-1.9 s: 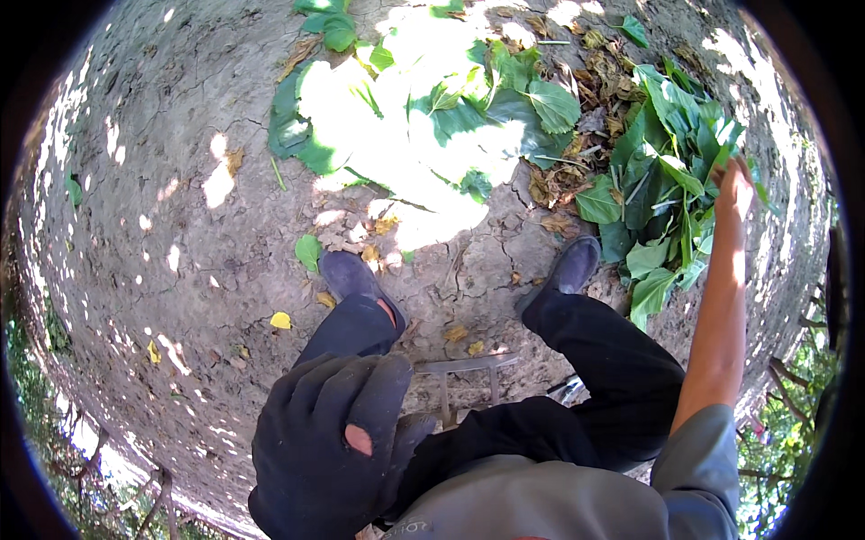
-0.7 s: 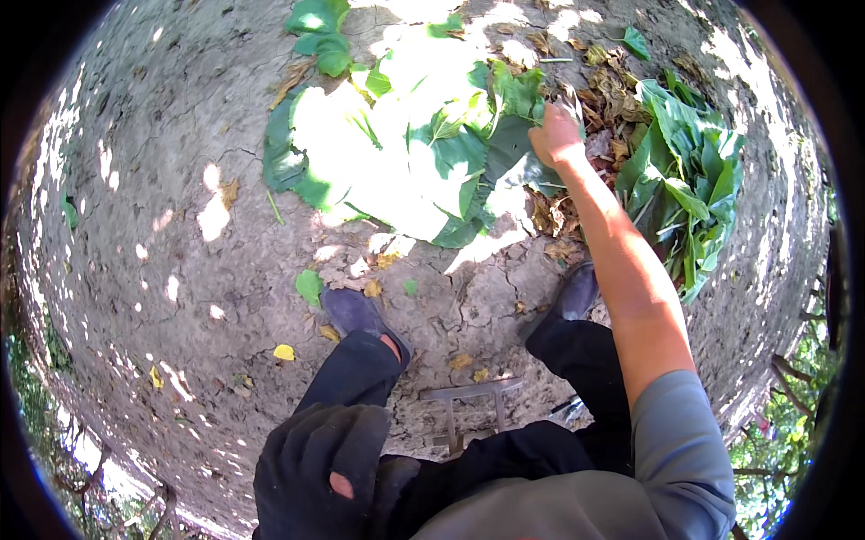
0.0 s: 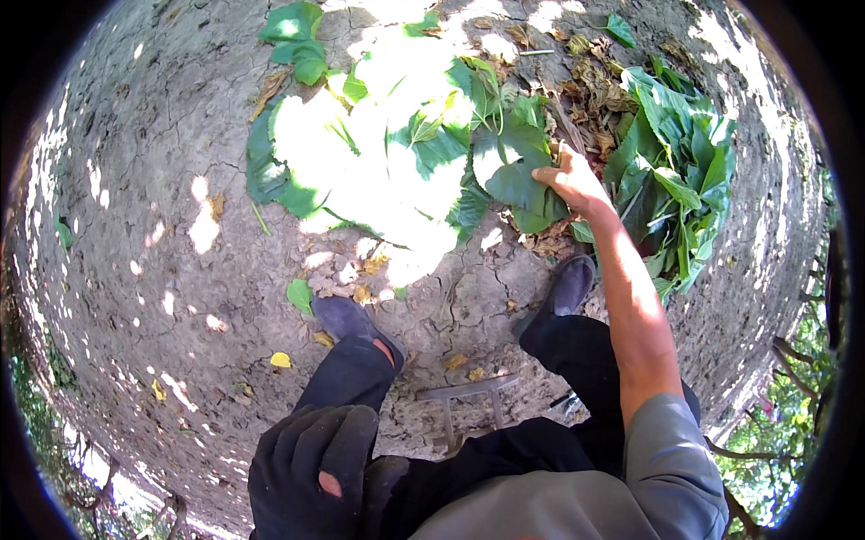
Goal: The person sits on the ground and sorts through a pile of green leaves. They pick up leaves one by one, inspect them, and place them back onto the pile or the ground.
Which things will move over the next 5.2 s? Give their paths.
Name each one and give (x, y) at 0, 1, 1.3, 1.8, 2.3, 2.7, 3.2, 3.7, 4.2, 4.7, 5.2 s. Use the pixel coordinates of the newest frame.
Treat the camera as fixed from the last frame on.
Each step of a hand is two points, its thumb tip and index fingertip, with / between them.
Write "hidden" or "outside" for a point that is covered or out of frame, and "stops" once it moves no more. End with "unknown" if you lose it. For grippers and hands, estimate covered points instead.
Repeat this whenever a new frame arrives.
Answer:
broad dark green leaves: (520, 178) (500, 244) (659, 181) (714, 178) (714, 178) (714, 178) (714, 178) hidden hidden hidden hidden
pair of glossy green leaves: hidden (532, 224) (532, 224) (532, 224) (504, 190) (521, 204) (562, 194) (715, 190) (697, 171) stops
left hand: (389, 459)/(367, 410) (407, 478)/(380, 437) (409, 484)/(382, 443) (412, 480)/(391, 438) (408, 475)/(384, 429) (411, 481)/(387, 436) (410, 475)/(391, 436) (418, 477)/(395, 435) (416, 474)/(397, 433) (415, 475)/(387, 434) (405, 476)/(370, 425)
right hand: (536, 175)/(544, 154) (518, 230)/(520, 222) (697, 194)/(694, 189) (623, 202)/(624, 182) (495, 201)/(494, 193) (542, 213)/(544, 212) (577, 208)/(591, 219) (728, 239)/(723, 245) (724, 228)/(721, 231) (646, 185)/(651, 165) (428, 143)/(420, 118)

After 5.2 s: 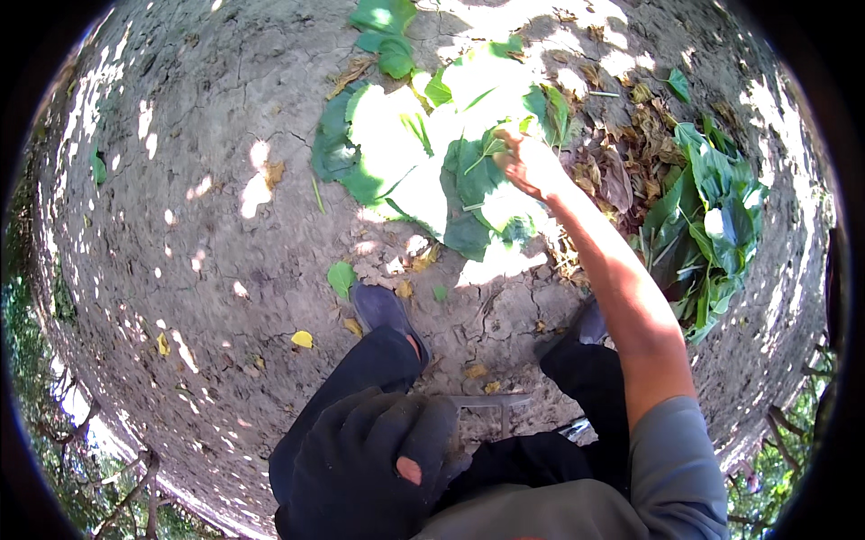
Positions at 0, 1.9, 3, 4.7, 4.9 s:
small bunch of rounded green leaves: (385, 32) (385, 32) (389, 24) (354, 104) (359, 120)
left hand: (453, 461)/(436, 406) (455, 368)/(446, 308) (426, 58)/(408, 55) (353, 130)/(328, 116) (351, 136)/(341, 135)
right hand: (500, 159)/(494, 134) (538, 203)/(567, 156) (534, 208)/(566, 162) (553, 197)/(566, 160) (554, 197)/(565, 159)

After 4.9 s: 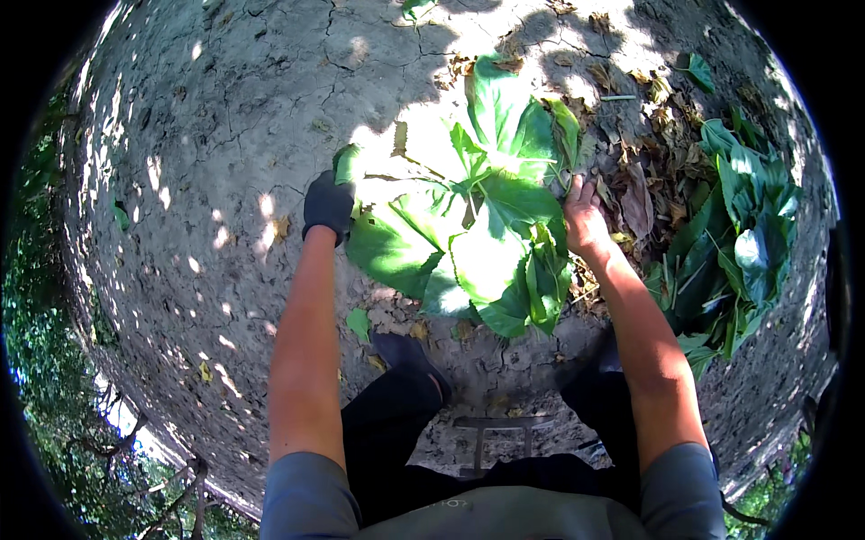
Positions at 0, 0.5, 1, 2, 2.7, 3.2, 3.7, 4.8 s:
small bunch of rounded green leaves: (354, 165) (442, 198) (475, 221) (498, 268) (552, 441) (583, 487) (604, 537) (623, 502)
pale green veined leaf: hidden (567, 135) (525, 175) (657, 400) (733, 429) (815, 393) hidden hidden
left hand: (350, 182)/(341, 181) (438, 213)/(436, 206) (470, 240)/(462, 226) (474, 236)/(460, 242) (533, 437)/(539, 408) (564, 485)/(572, 454) (596, 534)/(616, 500) (603, 484)/(584, 456)
right hand: (573, 220)/(582, 177) (560, 188)/(569, 175) (502, 231)/(507, 237) (666, 396)/(663, 390) (738, 425)/(744, 415) (728, 415)/(737, 382) (628, 535)/(651, 464) (613, 527)/(642, 469)

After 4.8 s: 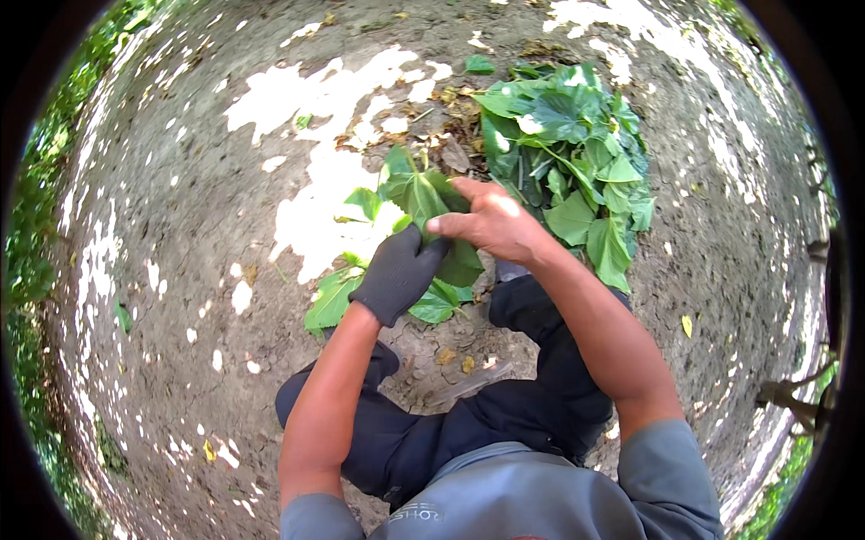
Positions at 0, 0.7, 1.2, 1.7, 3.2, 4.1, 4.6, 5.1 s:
small bunch of rounded green leaves: (426, 209) (486, 212) (601, 114) hidden hidden hidden hidden hidden
crumpled withered leaf: hidden hidden hidden hidden hidden (372, 257) (376, 261) (405, 245)
serrated light green leaf with holes: (333, 300) hidden hidden hidden (351, 306) (351, 297) stops
left hand: (441, 242)/(429, 248) (435, 277)/(420, 246) (425, 274)/(410, 245) (370, 251)/(357, 232) (257, 314)/(241, 290) (259, 317)/(244, 290) (263, 315)/(247, 288) (270, 309)/(255, 282)
right hand: (434, 225)/(436, 199) (490, 204)/(484, 200) (581, 151)/(576, 152) (543, 177)/(548, 168) (381, 288)/(381, 281) (389, 244)/(395, 243) (387, 256)/(392, 256) (419, 249)/(416, 242)

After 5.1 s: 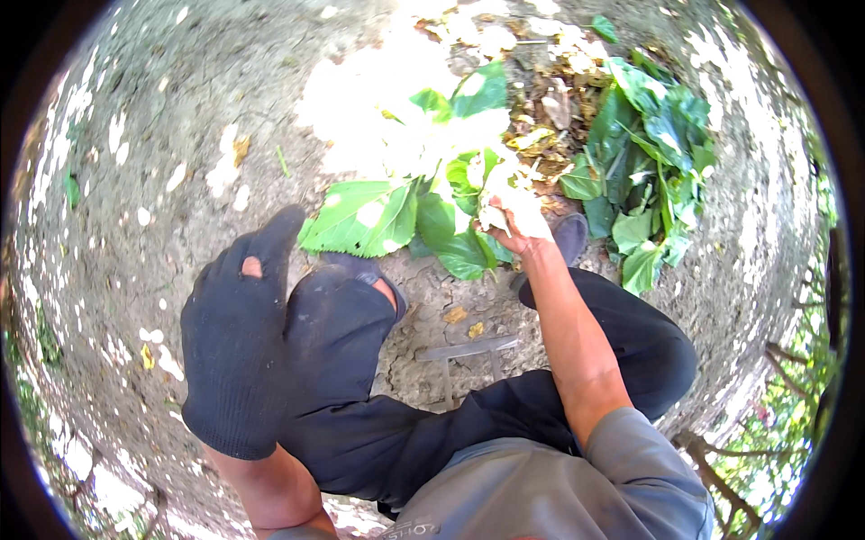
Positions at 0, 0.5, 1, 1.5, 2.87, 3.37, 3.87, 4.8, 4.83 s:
crumpled withered leaf: (500, 200) (703, 169) (763, 217) (763, 217) hidden hidden hidden hidden hidden
wide bright green leaf: (459, 246) (459, 246) (459, 246) (459, 246) (459, 246) (459, 246) (453, 248) (483, 232) (487, 231)
left hand: (309, 276)/(284, 217) (364, 279)/(340, 214) (407, 270)/(385, 211) (448, 261)/(431, 251) (412, 225)/(386, 197) (418, 238)/(396, 210) (394, 250)/(374, 220) (430, 250)/(401, 220) (435, 246)/(403, 221)
right hand: (490, 198)/(487, 187) (708, 161)/(699, 154) (694, 191)/(687, 173) (698, 187)/(704, 169) (675, 177)/(679, 153) (544, 200)/(548, 193) (473, 268)/(479, 250) (502, 244)/(496, 242) (502, 240)/(497, 241)

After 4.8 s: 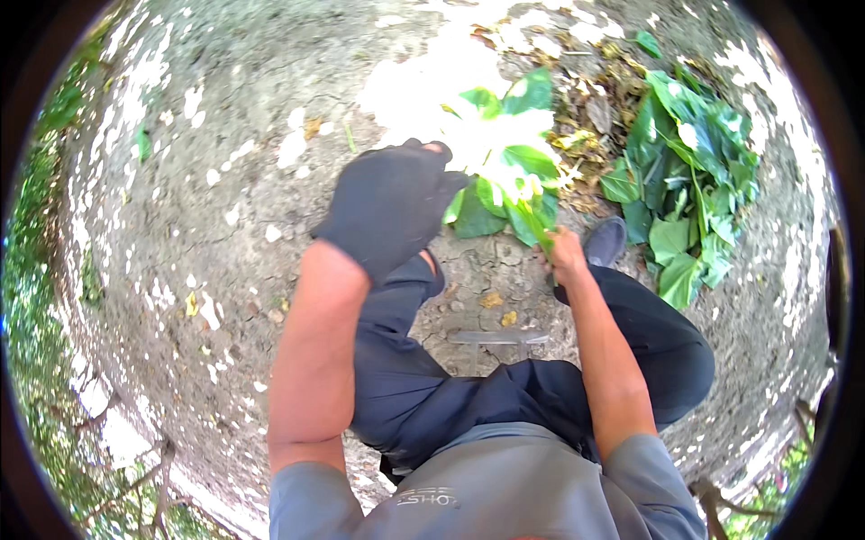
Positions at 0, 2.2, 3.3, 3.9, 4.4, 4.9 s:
wide bright green leaf: (528, 219) (726, 163) hidden hidden hidden hidden
large pointed green leaf with sprig: (539, 209) (539, 209) (525, 202) (526, 198) (549, 189) (678, 188)
left hand: (460, 179)/(440, 164) (446, 168)/(433, 148) (386, 179)/(375, 158) (389, 176)/(380, 156) (415, 178)/(404, 156) (446, 172)/(427, 153)
right hand: (542, 229)/(538, 231) (616, 196)/(615, 192) (538, 205)/(542, 193) (533, 188)/(540, 185) (562, 197)/(564, 200) (687, 191)/(685, 197)

